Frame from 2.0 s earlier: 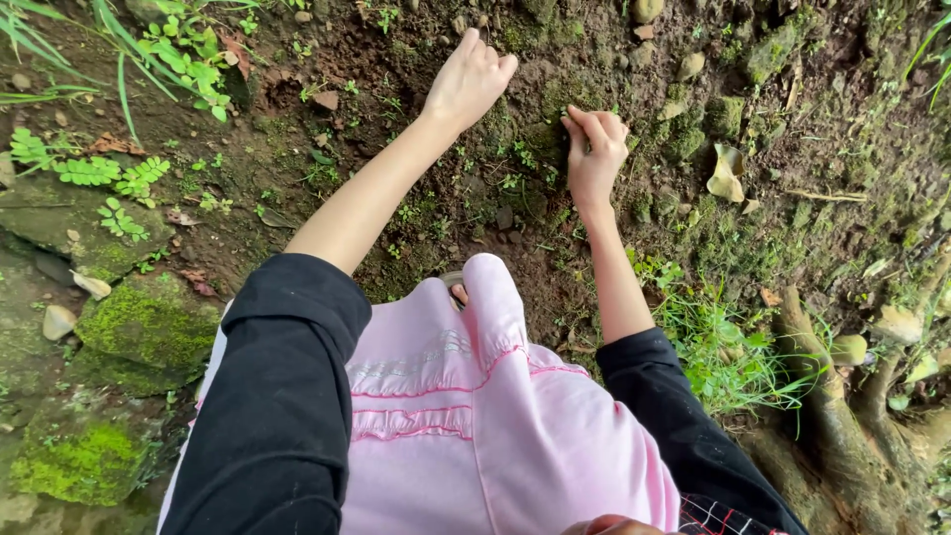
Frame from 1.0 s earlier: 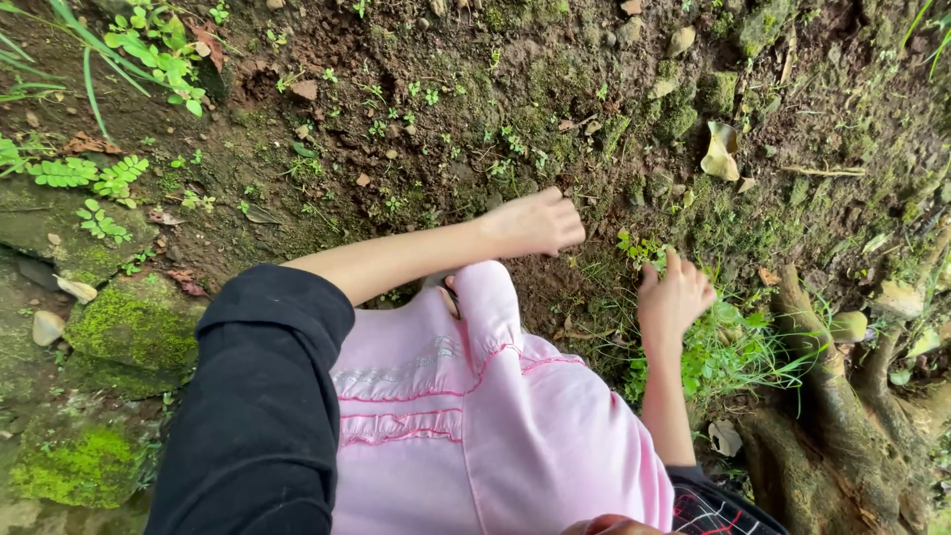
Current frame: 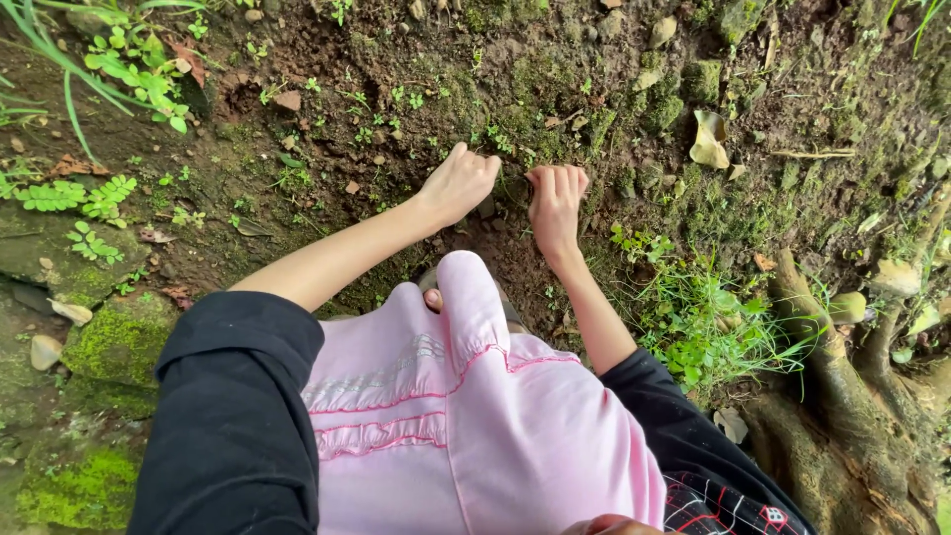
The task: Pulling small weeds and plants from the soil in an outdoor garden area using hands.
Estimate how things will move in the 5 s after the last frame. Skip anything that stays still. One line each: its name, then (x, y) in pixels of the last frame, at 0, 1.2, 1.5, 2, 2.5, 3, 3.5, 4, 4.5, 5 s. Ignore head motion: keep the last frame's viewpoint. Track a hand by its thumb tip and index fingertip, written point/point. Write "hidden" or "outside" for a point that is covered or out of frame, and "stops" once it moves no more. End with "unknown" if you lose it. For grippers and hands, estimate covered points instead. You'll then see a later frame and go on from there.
left hand: (480, 168)/(481, 172) (621, 319)/(640, 317) (581, 265)/(594, 261) (223, 145)/(212, 103) (197, 207)/(174, 168) (101, 76)/(76, 39) (149, 82)/(144, 91) (173, 95)/(207, 100) outside outside
right hand: (532, 169)/(530, 172) (713, 173)/(714, 174) (698, 321)/(693, 315) (592, 234)/(592, 192) (334, 170)/(343, 150) (166, 92)/(143, 89) (168, 63)/(168, 59) (192, 43)/(197, 47) outside outside

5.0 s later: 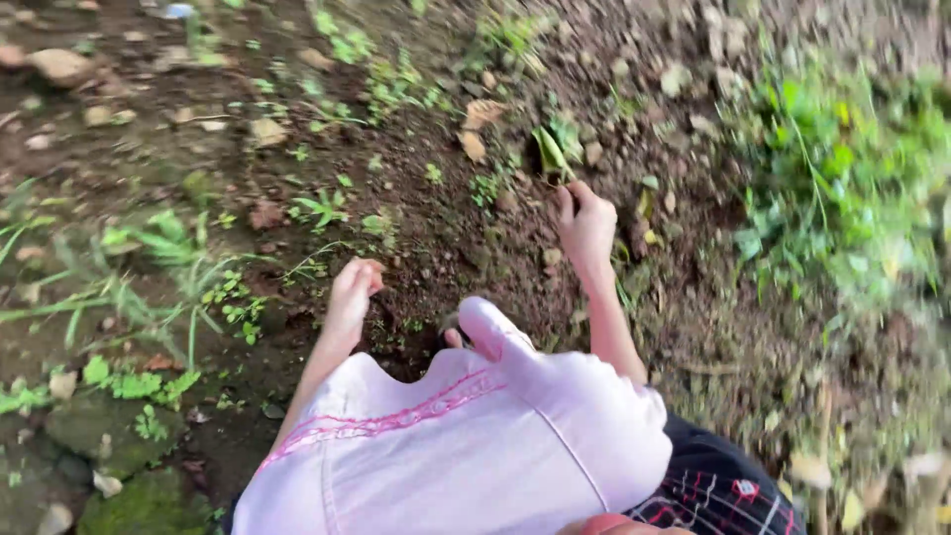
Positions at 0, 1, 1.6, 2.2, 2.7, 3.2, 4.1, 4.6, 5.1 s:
small pale green seedling: (380, 227) (380, 227) (384, 227) (390, 265) (625, 233) hidden hidden hidden hidden
left hand: (369, 268)/(383, 267) (379, 259)/(376, 257) (380, 233)/(385, 226) (379, 264)/(391, 258) (373, 251)/(355, 226) (340, 248)/(338, 245) (333, 266)/(337, 257) (372, 263)/(363, 244) (392, 256)/(387, 226)
right hand: (563, 194)/(562, 202) (504, 184)/(509, 162) (391, 235)/(384, 229) (392, 251)/(381, 252) (623, 224)/(616, 222) (489, 214)/(485, 207) (329, 245)/(328, 257) (547, 219)/(538, 225) (465, 234)/(465, 200)

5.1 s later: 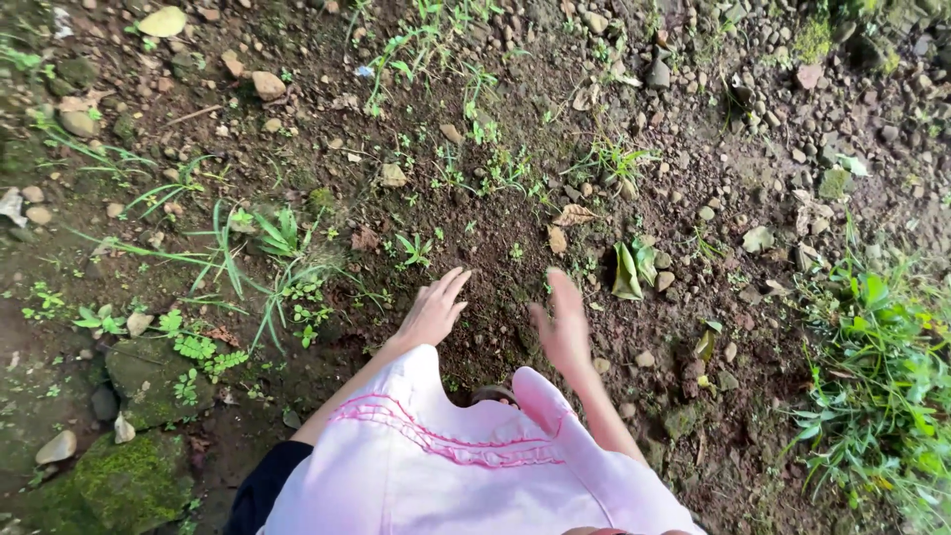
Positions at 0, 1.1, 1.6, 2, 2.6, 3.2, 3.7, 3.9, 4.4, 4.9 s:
left hand: (463, 299)/(467, 272) (440, 289)/(448, 285) (423, 264)/(416, 244) (314, 262)/(291, 229) (309, 326)/(300, 310) (279, 323)/(290, 318) (265, 352)/(280, 343) (233, 364)/(252, 355) (242, 327)/(260, 321) (245, 324)/(253, 323)
right hand: (539, 300)/(549, 270) (453, 285)/(447, 291) (583, 301)/(581, 295) (659, 311)/(669, 297) (256, 280)/(279, 297) (291, 296)/(293, 302) (246, 339)/(252, 343) (236, 281)/(197, 280) (240, 253)/(245, 263) (237, 260)/(238, 272)

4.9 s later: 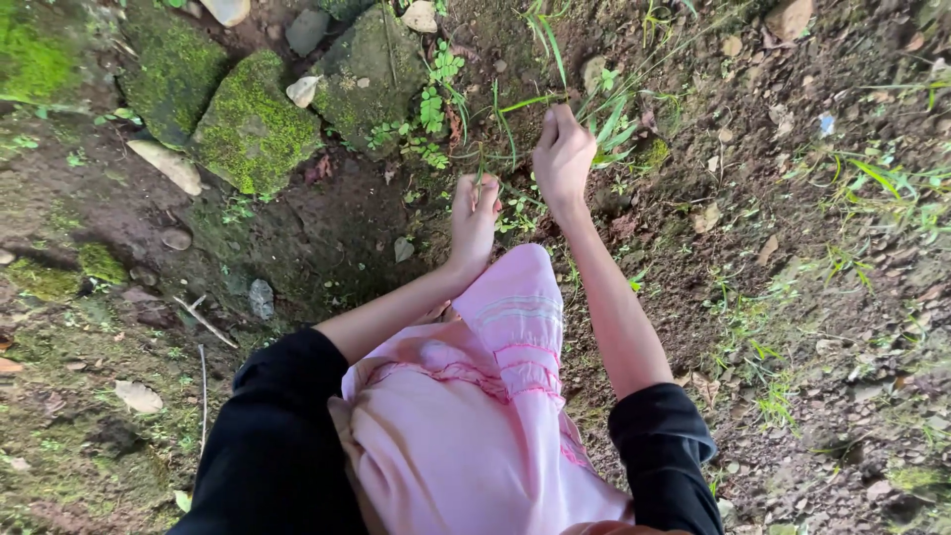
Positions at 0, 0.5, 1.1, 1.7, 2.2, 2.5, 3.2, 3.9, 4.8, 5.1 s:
bunch of long grass weeds: (542, 101) (523, 194) (477, 232) (227, 181) (306, 183) (322, 180) (327, 184) (335, 184) (351, 190) (315, 201)
left hand: (497, 180)/(498, 181) (509, 204)/(525, 209) (469, 227)/(491, 243) (211, 197)/(236, 202) (318, 187)/(341, 189) (338, 196)/(355, 208) (339, 191)/(359, 207) (346, 194)/(362, 209) (367, 198)/(385, 213) (322, 211)/(344, 226)
right hand: (559, 119)/(544, 126) (528, 219)/(527, 222) (607, 211)/(592, 216) (393, 84)/(398, 86) (349, 239)/(346, 243) (542, 44)/outside (555, 45)/(535, 47) (539, 16)/(532, 23) (750, 21)/(727, 18) (464, 63)/(449, 62)

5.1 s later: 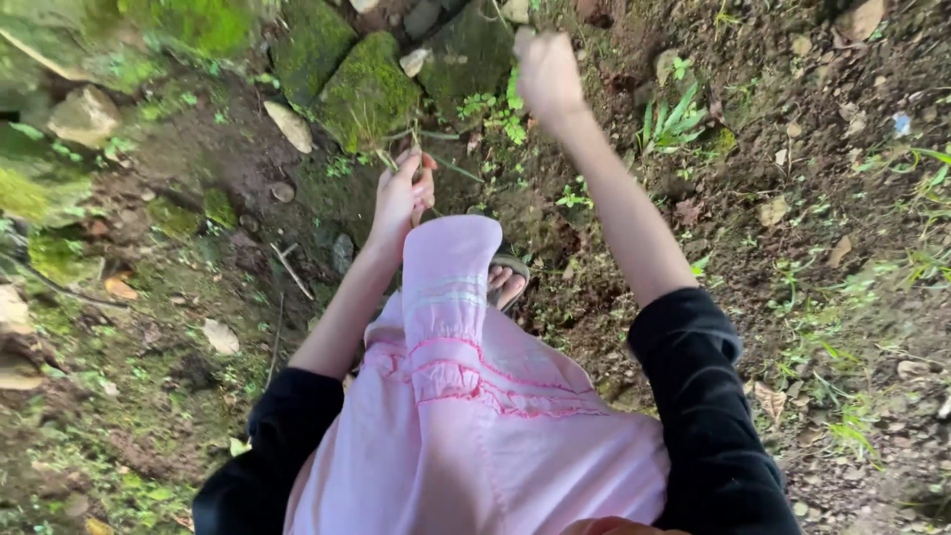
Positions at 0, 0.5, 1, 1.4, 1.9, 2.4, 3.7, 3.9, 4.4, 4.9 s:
bunch of long grass weeds: (407, 146) (425, 142) (428, 156) (431, 152) (454, 149) (421, 170) (466, 95) (474, 88) (479, 95) (494, 67)
left hand: (414, 149)/(431, 163) (416, 144)/(449, 164) (415, 153)/(433, 165) (419, 150)/(435, 163) (463, 149)/(479, 166) (423, 172)/(432, 176) (493, 122)/(467, 77) (489, 111)/(466, 77) (481, 112)/(479, 95) (498, 85)/(489, 94)
right hand: (547, 42)/(533, 42) (433, 170)/(431, 163) (580, 102)/(578, 87) (593, 100)/(579, 100) (559, 103)/(548, 97) (428, 206)/(422, 172) (553, 69)/(536, 27) (537, 71)/(540, 38) (531, 79)/(529, 77) (535, 77)/(530, 76)

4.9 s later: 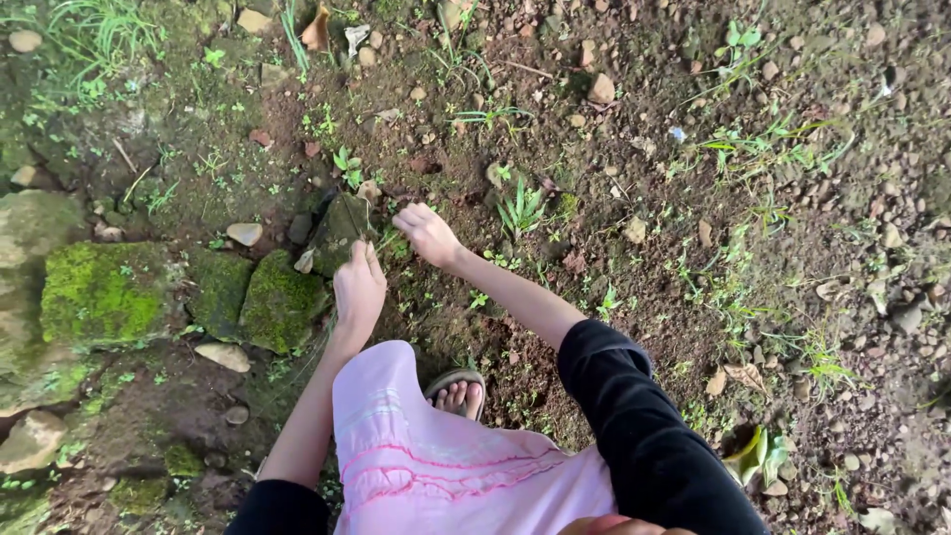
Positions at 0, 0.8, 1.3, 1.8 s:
bunch of long grass weeds: (363, 238) (352, 233) (347, 241) (344, 250)
left hand: (371, 249)/(369, 256) (356, 247)/(355, 257) (353, 255)/(353, 268) (351, 262)/(354, 274)
right hand: (402, 226)/(399, 226) (392, 225)/(393, 232) (386, 210)/(399, 219) (389, 212)/(392, 225)

